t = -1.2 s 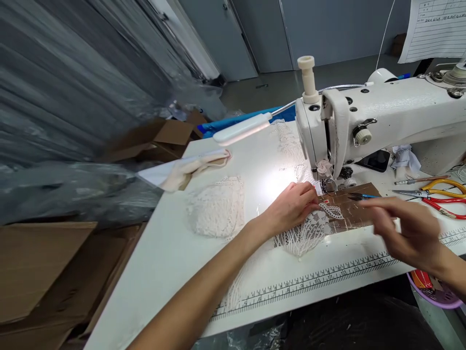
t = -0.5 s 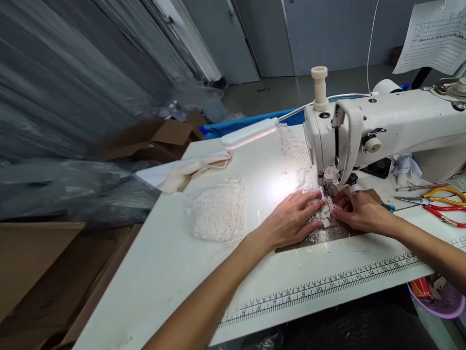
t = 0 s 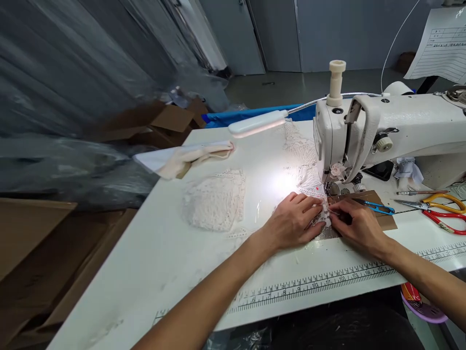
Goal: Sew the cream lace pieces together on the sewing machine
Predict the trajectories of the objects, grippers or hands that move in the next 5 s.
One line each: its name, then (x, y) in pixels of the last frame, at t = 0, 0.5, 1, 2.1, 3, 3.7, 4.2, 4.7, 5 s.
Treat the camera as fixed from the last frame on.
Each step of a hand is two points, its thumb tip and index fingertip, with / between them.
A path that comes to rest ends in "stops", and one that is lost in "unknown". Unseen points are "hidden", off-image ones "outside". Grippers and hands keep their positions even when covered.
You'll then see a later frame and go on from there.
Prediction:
cream lace piece: (317, 209) (315, 209) (316, 208) (311, 212) (284, 217) (286, 210) (286, 210) (282, 206) (282, 207)
left hand: (324, 220)/(324, 211) (322, 219)/(326, 217) (321, 216)/(325, 218) (309, 200)/(312, 200) (283, 198)/(269, 199) (283, 182)/(279, 171) (283, 181)/(278, 171) (275, 176)/(271, 166) (275, 176)/(271, 167)
right hand: (332, 215)/(327, 212) (331, 220)/(321, 219) (333, 209)/(320, 206) (336, 215)/(325, 207) (288, 184)/(291, 193) (289, 177)/(285, 181) (291, 173)/(289, 176) (287, 177)/(282, 169) (287, 176)/(282, 169)

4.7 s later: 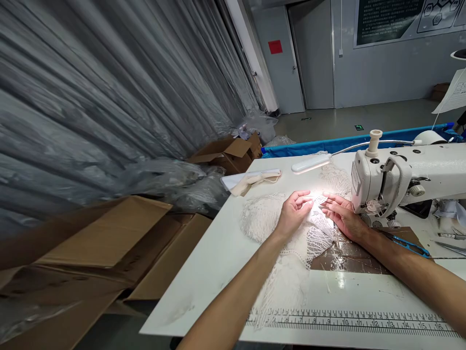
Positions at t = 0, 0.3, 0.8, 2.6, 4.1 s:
cream lace piece: (319, 229) (319, 230) (318, 230) (320, 223) (351, 231)
left hand: (315, 202)/(311, 193) (316, 202)/(311, 193) (315, 203)/(312, 194) (313, 209)/(314, 199) (357, 251)/(358, 232)
right hand: (326, 204)/(320, 196) (325, 204)/(320, 196) (326, 199)/(322, 195) (327, 202)/(324, 196) (366, 237)/(368, 242)

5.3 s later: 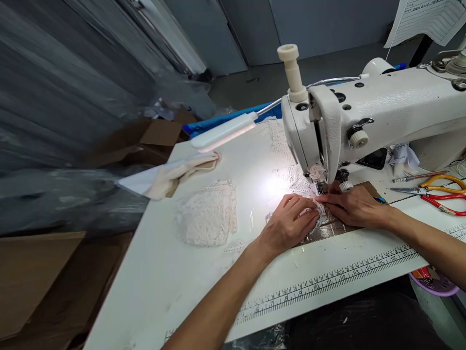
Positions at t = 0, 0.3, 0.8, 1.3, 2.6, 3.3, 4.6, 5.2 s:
cream lace piece: (309, 202) (310, 203) (305, 201) (302, 198) (303, 195) (305, 195) (301, 186) (301, 185)
left hand: (317, 212)/(319, 215) (317, 214)/(320, 217) (316, 214)/(321, 215) (316, 214)/(321, 213) (316, 206)/(319, 197) (314, 207)/(320, 196) (314, 208)/(321, 198) (313, 202)/(319, 194)
right hand: (327, 205)/(315, 198) (326, 205)/(314, 198) (337, 208)/(320, 205) (329, 215)/(319, 212) (334, 212)/(320, 209) (331, 212)/(321, 211) (330, 210)/(317, 209) (332, 208)/(315, 204)

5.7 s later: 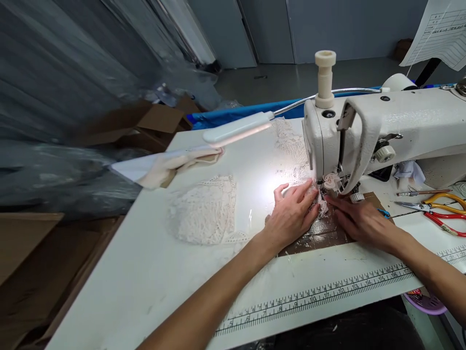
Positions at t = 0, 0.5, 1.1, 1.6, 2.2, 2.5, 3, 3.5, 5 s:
cream lace piece: (307, 190) (311, 191) (315, 195) (315, 200) (309, 199) (304, 191) (301, 192) (300, 189) (309, 194)
blue thread snips: (384, 213) hidden hidden hidden (383, 199) (370, 203) (344, 198) (332, 196) (372, 185)
left hand: (316, 202)/(319, 197) (319, 207)/(322, 205) (325, 203)/(326, 206) (333, 227)/(329, 211) (316, 223)/(322, 223) (316, 211)/(329, 215) (323, 201)/(317, 186) (318, 199)/(314, 186) (321, 204)/(320, 207)
right hand: (338, 210)/(329, 207) (349, 203)/(339, 198) (348, 206)/(341, 205) (348, 204)/(341, 204) (361, 201)/(353, 195) (370, 207)/(366, 210) (335, 199)/(342, 208) (321, 200)/(330, 197) (342, 199)/(340, 202)

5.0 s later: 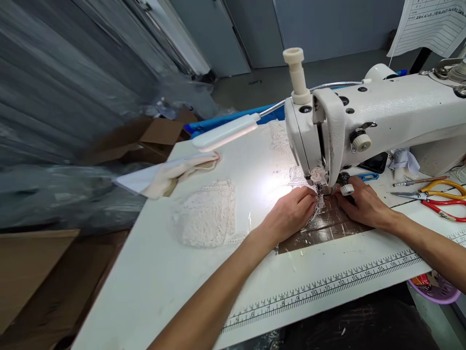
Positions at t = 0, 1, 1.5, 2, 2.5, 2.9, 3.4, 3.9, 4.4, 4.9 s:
cream lace piece: (304, 192) (302, 191) (305, 192) (304, 191) (301, 187) (298, 185) (296, 183) (297, 182) (298, 187) (291, 192)
left hand: (316, 200)/(315, 203) (315, 200)/(316, 205) (318, 210)/(319, 208) (319, 212)/(316, 212) (317, 213)/(317, 208) (317, 211)/(316, 202) (318, 207)/(315, 197) (317, 207)/(316, 192) (308, 195)/(308, 183) (291, 217)/(297, 209)
right hand: (337, 194)/(336, 197) (331, 201)/(322, 202) (335, 199)/(323, 201) (333, 209)/(320, 207) (330, 208)/(318, 203) (331, 208)/(320, 199) (336, 186)/(335, 195) (339, 196)/(336, 197) stops

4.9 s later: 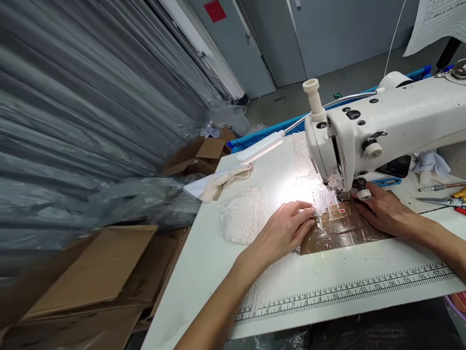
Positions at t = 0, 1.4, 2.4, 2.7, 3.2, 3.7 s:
cream lace piece: (312, 196) (340, 232) (366, 229) (380, 233) (359, 223) (370, 231)
left hand: (312, 219)/(318, 212) (314, 248)/(306, 254) (329, 197)/(325, 205) (355, 238)/(356, 220) (328, 208)/(329, 199) (349, 249)/(352, 235)
right hand: (357, 203)/(355, 202) (352, 248)/(338, 218) (366, 212)/(346, 196) (370, 217)/(348, 207) (363, 195)/(361, 197) (356, 220)/(354, 208)

